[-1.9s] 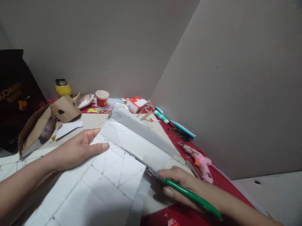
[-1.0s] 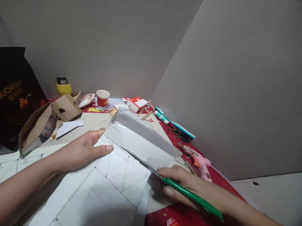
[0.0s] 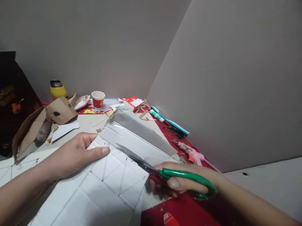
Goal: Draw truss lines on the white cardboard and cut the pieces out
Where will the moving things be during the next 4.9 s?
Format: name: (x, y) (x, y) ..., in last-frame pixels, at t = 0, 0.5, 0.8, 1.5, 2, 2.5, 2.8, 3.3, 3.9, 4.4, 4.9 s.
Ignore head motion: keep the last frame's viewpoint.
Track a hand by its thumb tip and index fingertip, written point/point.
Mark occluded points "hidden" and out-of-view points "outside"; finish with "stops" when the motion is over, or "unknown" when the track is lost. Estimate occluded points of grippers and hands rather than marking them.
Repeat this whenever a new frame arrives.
green-handled scissors: (163, 173) (162, 178) (161, 178) (160, 179) (160, 179) (159, 181) (159, 181) (160, 180) (169, 162) (188, 135) (186, 142)
white cardboard with truss lines: (104, 179) (105, 178) (104, 179) (105, 179) (104, 181) (104, 183) (104, 183) (105, 186) (106, 161) (125, 108) (150, 91)
left hand: (113, 156)/(119, 148) (113, 155)/(120, 145) (112, 155)/(119, 145) (112, 156)/(119, 145) (114, 150)/(121, 146) (114, 151)/(122, 148) (113, 152)/(121, 148) (116, 155)/(125, 149) (93, 127)/(101, 133) (84, 127)/(88, 122) (172, 138)/(149, 136)
right hand: (168, 184)/(156, 195) (165, 192)/(164, 193) (162, 190)/(165, 192) (159, 189)/(166, 193) (157, 188)/(168, 193) (153, 191)/(156, 197) (150, 191)/(161, 199) (152, 188)/(153, 195) (158, 164)/(163, 180) (190, 127)/(169, 153) (196, 134)/(152, 146)

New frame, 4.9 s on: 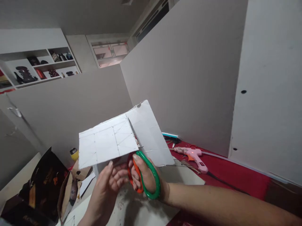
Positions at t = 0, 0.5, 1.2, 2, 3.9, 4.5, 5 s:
green-handled scissors: (139, 157) (141, 171) (161, 188) (159, 190) (162, 197) stops
white cardboard with truss lines: (111, 143) (90, 152) (89, 156) (87, 160) (89, 165) stops
left hand: (115, 161)/(121, 162) (111, 166)/(105, 157) unknown
right hand: (134, 153)/(129, 167) (137, 171)/(137, 185) (160, 193)/(162, 205) (156, 196)/(161, 207) (160, 207)/(165, 214) (158, 204)/(173, 208) (157, 206)/(172, 209)

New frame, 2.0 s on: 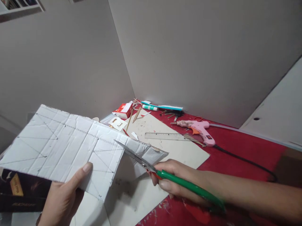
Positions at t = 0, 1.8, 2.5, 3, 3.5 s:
green-handled scissors: (160, 174) (162, 177) (162, 180) (162, 179) (159, 178)
white cardboard with truss lines: (68, 149) (72, 155) (73, 155) (72, 154) (75, 155)
left hand: (93, 161)/(78, 145) (89, 167)/(82, 147) (89, 166)/(78, 145) (90, 167)/(79, 145) (93, 168)/(84, 148)
right hand: (159, 185)/(163, 188) (161, 190)/(165, 191) (160, 191)/(176, 190) (158, 190)/(175, 189) (156, 190)/(173, 192)

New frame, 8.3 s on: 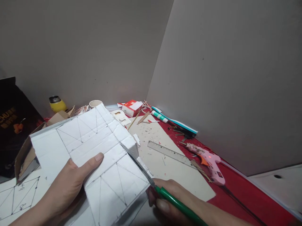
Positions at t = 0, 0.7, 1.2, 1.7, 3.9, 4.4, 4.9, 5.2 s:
green-handled scissors: (157, 189) (157, 193) (157, 194) (162, 198) hidden hidden (169, 199) (168, 200)
white cardboard with truss lines: (98, 154) (99, 156) (100, 157) (102, 160) (109, 170) (108, 169) (113, 178) (114, 178)
left hand: (104, 154)/(96, 140) (104, 156)/(97, 140) (104, 156)/(99, 140) (105, 159)/(99, 144) (100, 155)/(92, 142) (99, 154)/(94, 146) (104, 159)/(97, 151) (106, 161)/(99, 151)

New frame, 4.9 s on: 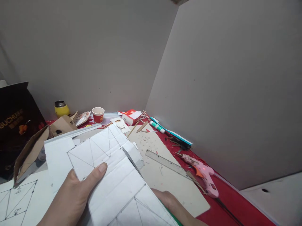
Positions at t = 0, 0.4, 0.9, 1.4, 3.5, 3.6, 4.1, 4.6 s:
green-handled scissors: (165, 209) (165, 209) (155, 198) (156, 199) (150, 210) (150, 211) (150, 213) (151, 213)
white cardboard with truss lines: (113, 182) (114, 183) (115, 185) (117, 187) (109, 225) (109, 225) outside outside
right hand: (145, 222)/(146, 217) (144, 218)/(150, 217) (143, 211)/(149, 215) (148, 213)/(154, 216) outside outside outside outside

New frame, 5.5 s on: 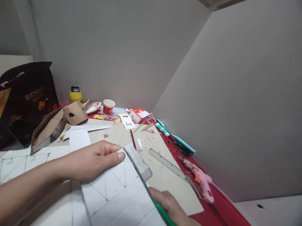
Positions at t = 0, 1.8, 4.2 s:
green-handled scissors: hidden (120, 155) (175, 132)
white cardboard with truss lines: (124, 203) (91, 126) (101, 107)
left hand: (132, 161)/(111, 166) (73, 104)/(78, 105) (103, 123)/(101, 132)

